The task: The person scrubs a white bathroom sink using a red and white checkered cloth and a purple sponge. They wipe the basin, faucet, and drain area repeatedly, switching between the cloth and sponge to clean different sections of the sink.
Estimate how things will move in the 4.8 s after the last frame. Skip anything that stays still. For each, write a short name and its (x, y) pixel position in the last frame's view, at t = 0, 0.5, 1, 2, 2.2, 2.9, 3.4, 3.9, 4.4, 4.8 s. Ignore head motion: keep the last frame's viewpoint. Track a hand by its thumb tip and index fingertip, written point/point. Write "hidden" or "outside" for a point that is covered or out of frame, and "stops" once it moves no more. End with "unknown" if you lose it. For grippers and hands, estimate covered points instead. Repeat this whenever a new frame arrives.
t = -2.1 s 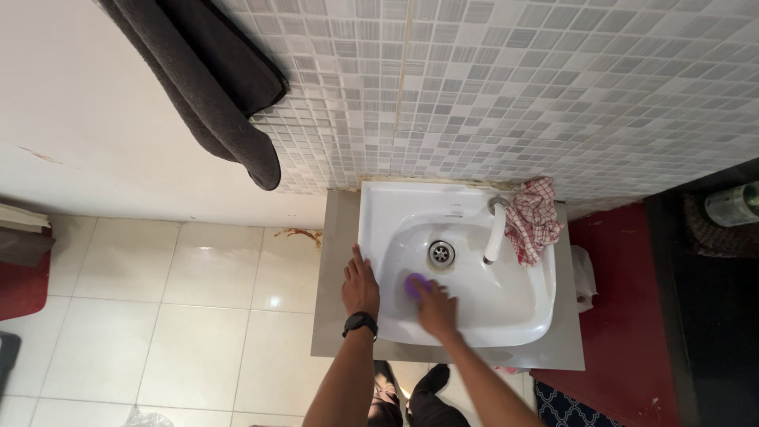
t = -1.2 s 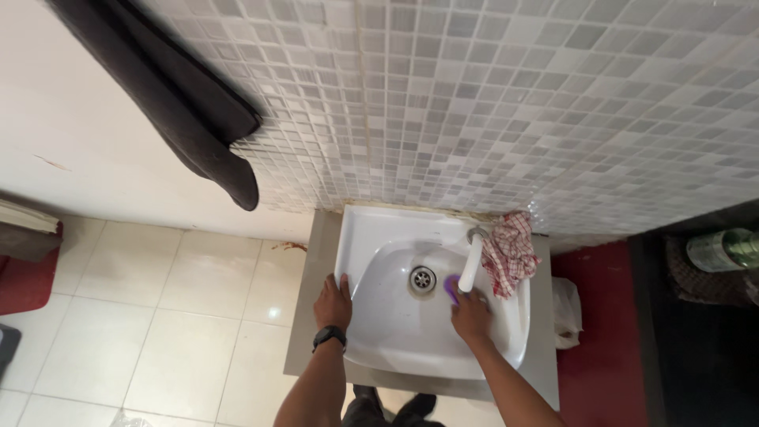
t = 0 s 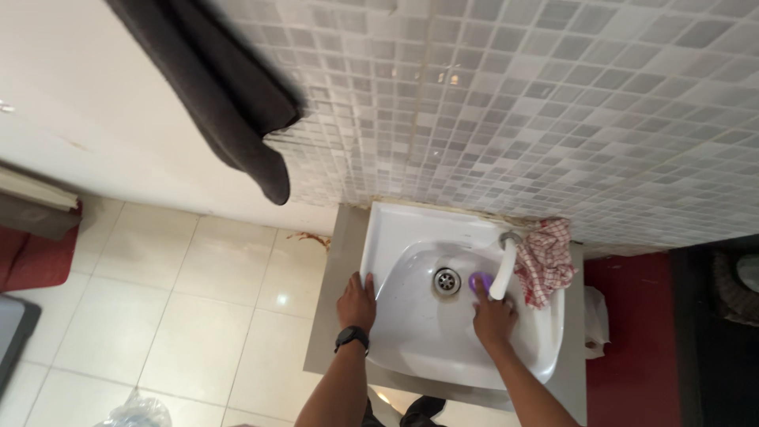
purple scrub brush: (482, 285) (461, 300) (408, 311) (436, 302) (404, 315) (421, 313) (405, 304) (420, 284) (443, 297) (468, 294)
right hand: (473, 308)/(474, 280) (455, 323)/(450, 295) (412, 331)/(411, 299) (435, 318)/(426, 289) (415, 335)/(403, 305) (429, 327)/(417, 302) (409, 320)/(413, 291) (419, 298)/(429, 268) (440, 312)/(444, 280) (460, 314)/(459, 281)

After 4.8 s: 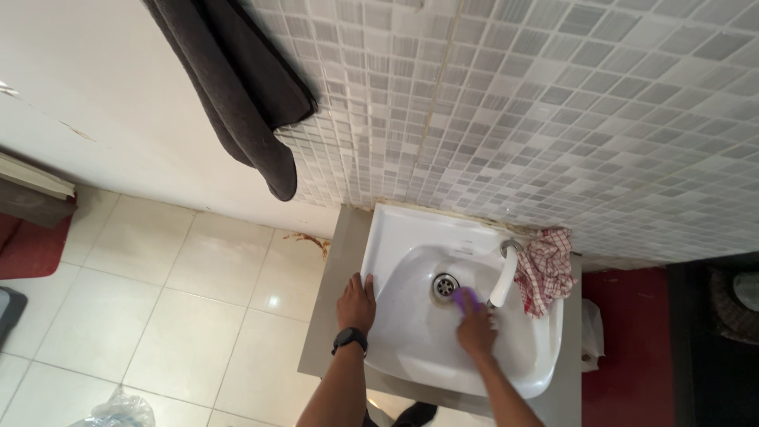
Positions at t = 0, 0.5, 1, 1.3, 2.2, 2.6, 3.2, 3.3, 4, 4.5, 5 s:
purple scrub brush: (467, 300) (431, 313) (399, 308) (481, 292) (408, 311) (468, 287) (478, 297) (455, 303) (435, 291) (468, 293) (472, 295)
right hand: (458, 319)/(459, 287) (443, 332)/(430, 300) (402, 329)/(402, 300) (470, 311)/(471, 284) (416, 328)/(410, 296) (465, 309)/(461, 278) (469, 321)/(469, 288) (452, 324)/(451, 291) (433, 307)/(432, 276) (457, 316)/(462, 283) (463, 314)/(461, 281)

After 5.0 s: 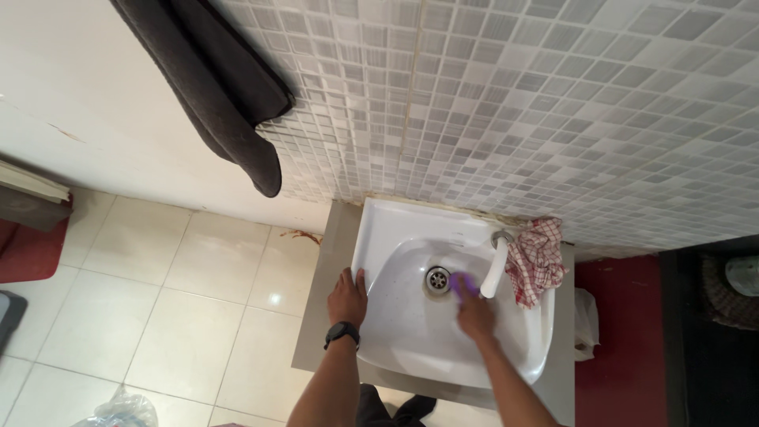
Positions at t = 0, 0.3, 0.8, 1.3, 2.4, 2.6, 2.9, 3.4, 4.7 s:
purple scrub brush: (464, 286) (405, 289) (439, 290) (472, 280) (432, 295) (462, 274) (401, 304) (391, 310) (389, 302)
right hand: (455, 305)/(453, 273) (413, 308)/(408, 275) (434, 312)/(437, 279) (458, 300)/(465, 271) (426, 309)/(430, 278) (450, 288)/(456, 259) (413, 325)/(398, 298) (391, 329)/(391, 300) (386, 294)/(398, 288)

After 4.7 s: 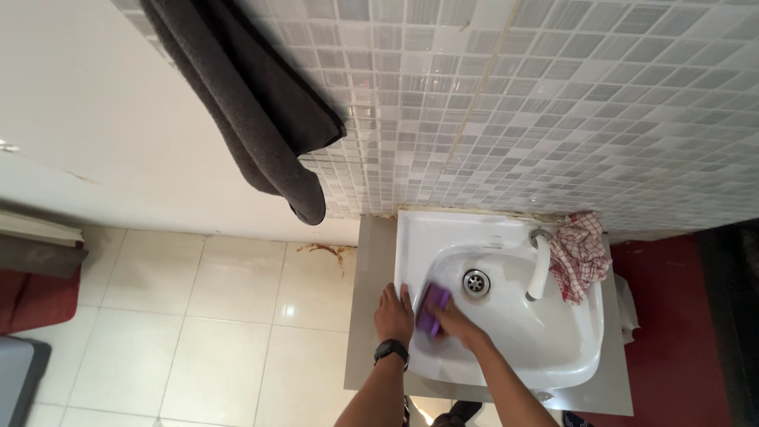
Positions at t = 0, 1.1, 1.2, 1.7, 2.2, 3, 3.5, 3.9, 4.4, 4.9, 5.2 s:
purple scrub brush: (434, 308) (463, 320) (503, 310) (441, 295) (439, 309) (441, 321) (502, 308) (506, 313) (447, 322) (440, 319) (517, 300)
left hand: (403, 287)/(393, 287) (405, 289)/(393, 288) (405, 289)/(394, 288) (405, 287)/(392, 286) (404, 289)/(393, 287) (407, 302)/(394, 293) (408, 321)/(395, 309) (405, 328)/(400, 329) (400, 324)/(391, 317) (412, 304)/(397, 297) (407, 295)/(394, 294)
right hand: (431, 301)/(439, 293) (469, 331)/(458, 311) (504, 323)/(493, 299) (441, 306)/(445, 278) (433, 306)/(449, 283) (454, 336)/(445, 309) (501, 319)/(496, 298) (509, 329)/(491, 308) (466, 337)/(452, 319) (459, 338)/(448, 315) (506, 313)/(502, 289)

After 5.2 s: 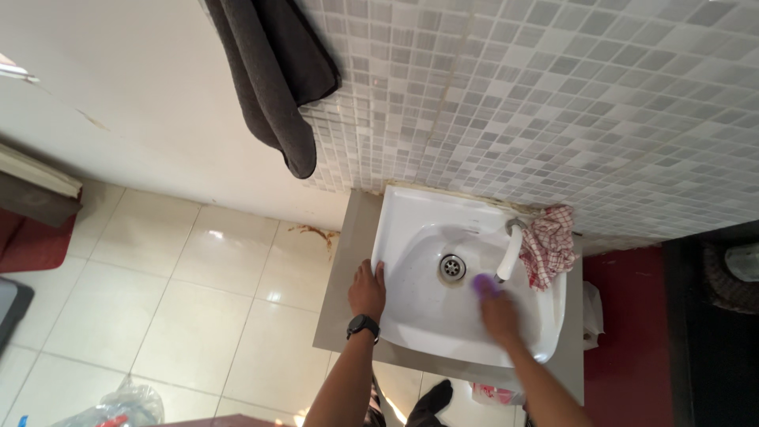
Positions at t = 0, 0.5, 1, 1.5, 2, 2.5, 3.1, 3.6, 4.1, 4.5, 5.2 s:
purple scrub brush: (486, 287) (414, 272) (423, 257) (432, 238) (429, 256) (418, 279) (481, 277) (436, 286) (413, 288) (448, 262) (421, 267)
right hand: (474, 298)/(473, 275) (414, 268)/(431, 260) (422, 258)/(433, 250) (425, 245)/(446, 233) (422, 252)/(433, 247) (414, 268)/(432, 258) (468, 288)/(474, 260) (431, 296)/(436, 269) (421, 303)/(419, 274) (440, 274)/(448, 245) (418, 278)/(425, 251)

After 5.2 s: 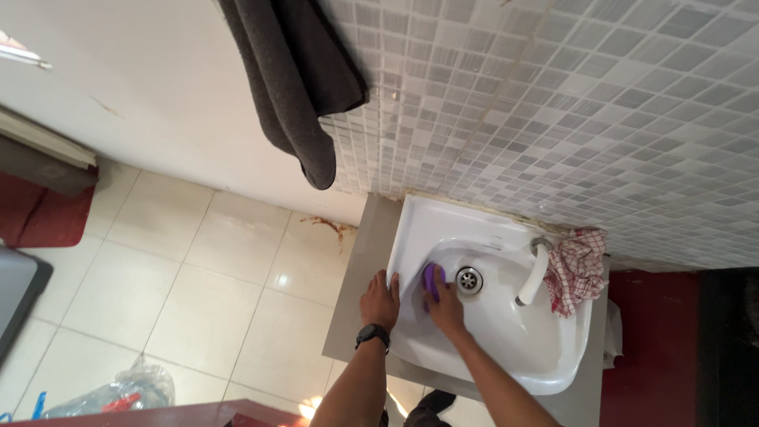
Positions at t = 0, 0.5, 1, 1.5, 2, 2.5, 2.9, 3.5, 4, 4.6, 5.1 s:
purple scrub brush: (434, 281) (476, 276) (506, 289) (448, 303) (430, 294) (450, 281) (496, 281) (509, 283) (475, 306) (429, 321) (426, 323)
right hand: (430, 293)/(439, 264) (466, 284)/(477, 257) (494, 302)/(498, 274) (450, 323)/(452, 292) (432, 312)/(437, 281) (445, 294)/(458, 265) (486, 296)/(499, 270) (493, 298)/(505, 272) (467, 311)/(476, 284) (423, 318)/(427, 298) (422, 312)/(424, 302)

